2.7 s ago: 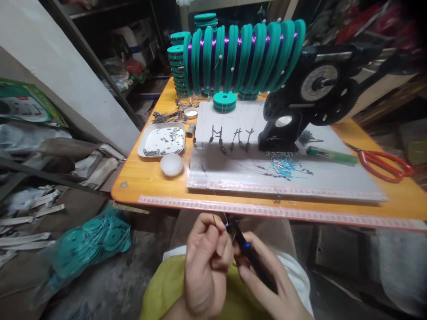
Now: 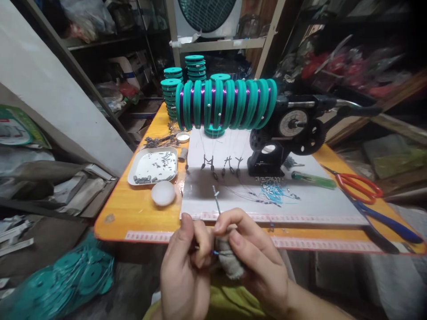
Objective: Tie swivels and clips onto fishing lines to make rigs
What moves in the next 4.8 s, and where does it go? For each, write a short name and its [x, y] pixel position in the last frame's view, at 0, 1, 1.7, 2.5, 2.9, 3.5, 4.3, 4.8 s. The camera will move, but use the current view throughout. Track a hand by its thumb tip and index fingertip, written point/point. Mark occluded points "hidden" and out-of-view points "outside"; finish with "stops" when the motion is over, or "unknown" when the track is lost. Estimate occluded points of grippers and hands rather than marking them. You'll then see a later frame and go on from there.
red-handled scissors: [355, 185] [355, 185] [379, 170] [247, 314] [247, 318] [377, 188] [351, 184] [351, 184]
pink-handled needle tool: hidden hidden [213, 316] [211, 311] [211, 313] [206, 311] [150, 242] [127, 214]
fishing line rig with small blue swivel: [215, 240] [206, 282] [200, 275] [207, 269] [209, 271] [202, 258] [188, 247] [177, 238]
left hand: [187, 213]/[198, 262] outside/[200, 315] [210, 283]/[194, 267] [216, 268]/[217, 267] [217, 271]/[218, 269] [206, 258]/[210, 251] [142, 266]/[145, 265] [136, 217]/[144, 213]
right hand: [231, 233]/[213, 234] [249, 235]/[203, 207] [367, 172]/[381, 162] [247, 301]/[231, 276] [247, 303]/[231, 279] [362, 183]/[362, 185] [182, 256]/[184, 236] [187, 241]/[175, 243]

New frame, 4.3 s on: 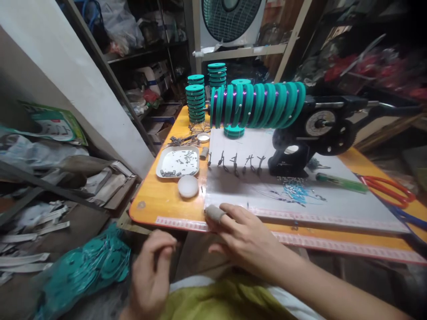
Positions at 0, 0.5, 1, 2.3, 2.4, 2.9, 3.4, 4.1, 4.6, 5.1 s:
pink-handled needle tool: [178, 227] [157, 201] stops
fishing line rig with small blue swivel: [215, 232] [207, 222] hidden [300, 246] [294, 252] [277, 253] [271, 251] [287, 253] [284, 255] [282, 256]
left hand: [175, 244]/[177, 244] [165, 204]/[171, 202] [192, 227]/[195, 209] [294, 260]/[290, 245] [290, 259]/[289, 249] [275, 250]/[276, 256] [268, 255]/[271, 251] [273, 257]/[281, 258] [268, 258]/[278, 261] [267, 258]/[276, 261]
right hand: [207, 243]/[208, 226] [216, 226]/[206, 226] [315, 262]/[312, 260] [320, 258]/[312, 244] [309, 259]/[308, 243] [282, 258]/[284, 249] [274, 249]/[275, 246] [288, 254]/[285, 254] [283, 253]/[281, 255] [278, 255]/[277, 253]

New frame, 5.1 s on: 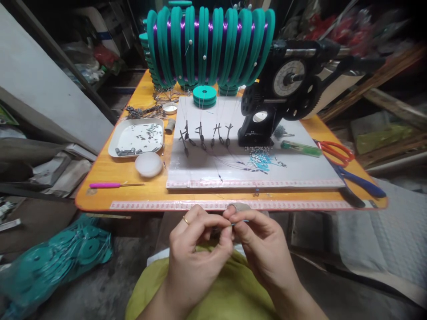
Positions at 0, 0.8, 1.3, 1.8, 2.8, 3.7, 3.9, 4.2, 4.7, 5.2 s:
green lighter: [301, 148] [301, 148] [301, 148] [301, 148] [337, 187] [283, 233] [282, 234] [325, 208] [300, 154] [300, 154]
fishing line rig with small blue swivel: [237, 223] [229, 227] [231, 229] [243, 222] [275, 231] [292, 224] [290, 224] [286, 228] [233, 220] [218, 219]
left hand: [223, 227]/[231, 229] [217, 231]/[221, 232] [219, 229]/[227, 231] [222, 229]/[222, 216] [259, 231]/[277, 235] [275, 225]/[294, 233] [274, 226]/[293, 233] [268, 231]/[283, 237] [226, 222]/[220, 220] [217, 223]/[216, 215]
right hand: [233, 222]/[232, 221] [234, 224]/[231, 226] [233, 227]/[232, 223] [247, 215]/[235, 221] [346, 195]/[322, 188] [301, 218]/[286, 241] [300, 216]/[283, 240] [357, 211]/[317, 200] [266, 207]/[261, 189] [230, 222]/[222, 217]

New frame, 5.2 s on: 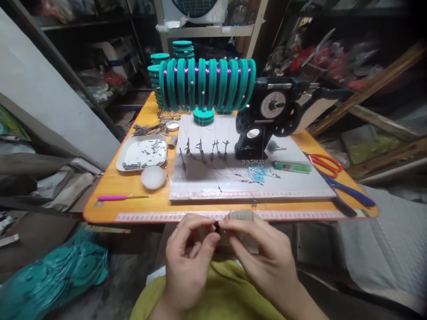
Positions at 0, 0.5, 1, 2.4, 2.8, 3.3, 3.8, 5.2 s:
fishing line rig with small blue swivel: [218, 228] [219, 229] hidden [231, 229] [231, 231] [227, 226] [220, 226] [226, 229]
left hand: [218, 232]/[216, 225] [211, 225]/[213, 232] [226, 236]/[224, 238] [220, 236]/[224, 237] [221, 235]/[225, 237] [215, 228]/[217, 219] [211, 226]/[217, 230] [213, 230]/[219, 233]
right hand: [229, 231]/[222, 226] [218, 234]/[218, 215] [213, 246]/[204, 250] [230, 228]/[229, 231] [229, 230]/[228, 233] [224, 224]/[226, 227] [221, 225]/[222, 230] [223, 232]/[221, 227]

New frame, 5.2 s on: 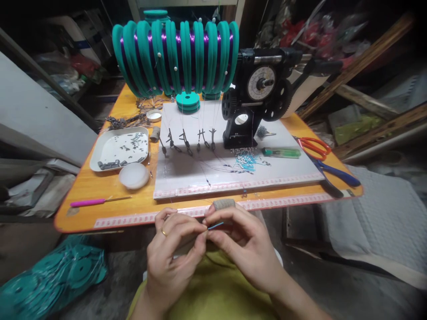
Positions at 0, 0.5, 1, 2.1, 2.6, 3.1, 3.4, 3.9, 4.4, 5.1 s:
pink-handled needle tool: [94, 202] [94, 202] [94, 202] [94, 202] [63, 209] [96, 159] [245, 198] [251, 209] [251, 209] [254, 224]
fishing line rig with small blue swivel: [214, 227] [209, 227] [204, 227] [209, 216] [201, 214] [193, 212] [188, 210] [191, 216] stops
left hand: [201, 228]/[206, 232] [198, 227]/[203, 231] [198, 230]/[201, 236] [204, 224]/[215, 218] unknown
right hand: [210, 231]/[208, 225] [211, 226]/[209, 228] [205, 230]/[206, 233] [209, 221]/[202, 227] [99, 211]/[92, 224] [79, 195]/[71, 205] [216, 200]/[214, 200] [216, 211]/[211, 211] [214, 211]/[209, 213] [207, 224]/[204, 221]

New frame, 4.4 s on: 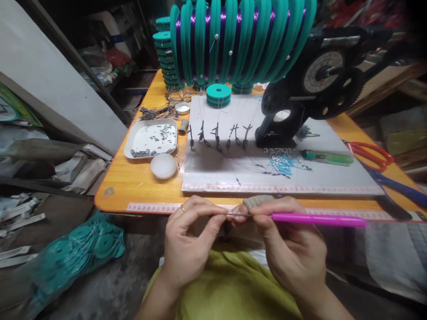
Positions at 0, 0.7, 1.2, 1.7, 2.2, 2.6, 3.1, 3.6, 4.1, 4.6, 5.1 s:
pink-handled needle tool: [306, 219] [304, 235] [302, 219] [302, 225] [180, 184] [140, 184] [153, 183] stops
fishing line rig with small blue swivel: [226, 215] [225, 217] [222, 217] [222, 219] [219, 215] [216, 212] [214, 209] [230, 215] [262, 221] [262, 220] [218, 208]
left hand: [221, 214]/[228, 215] [218, 216]/[225, 218] [217, 216]/[220, 214] [217, 216]/[219, 221] [209, 215]/[213, 217] [207, 216]/[220, 215] [214, 210]/[203, 198] [216, 216]/[224, 217] [244, 216]/[260, 219] [248, 218]/[264, 218] [204, 206]/[215, 207]
right hand: [254, 213]/[252, 214] [243, 226]/[243, 222] [251, 216]/[249, 218] [244, 222]/[244, 223] [155, 184]/[143, 187] [138, 191]/[142, 192] [223, 224]/[215, 206] [238, 214]/[234, 212] [260, 218]/[265, 218] [265, 218]/[269, 224] [222, 207]/[222, 209]

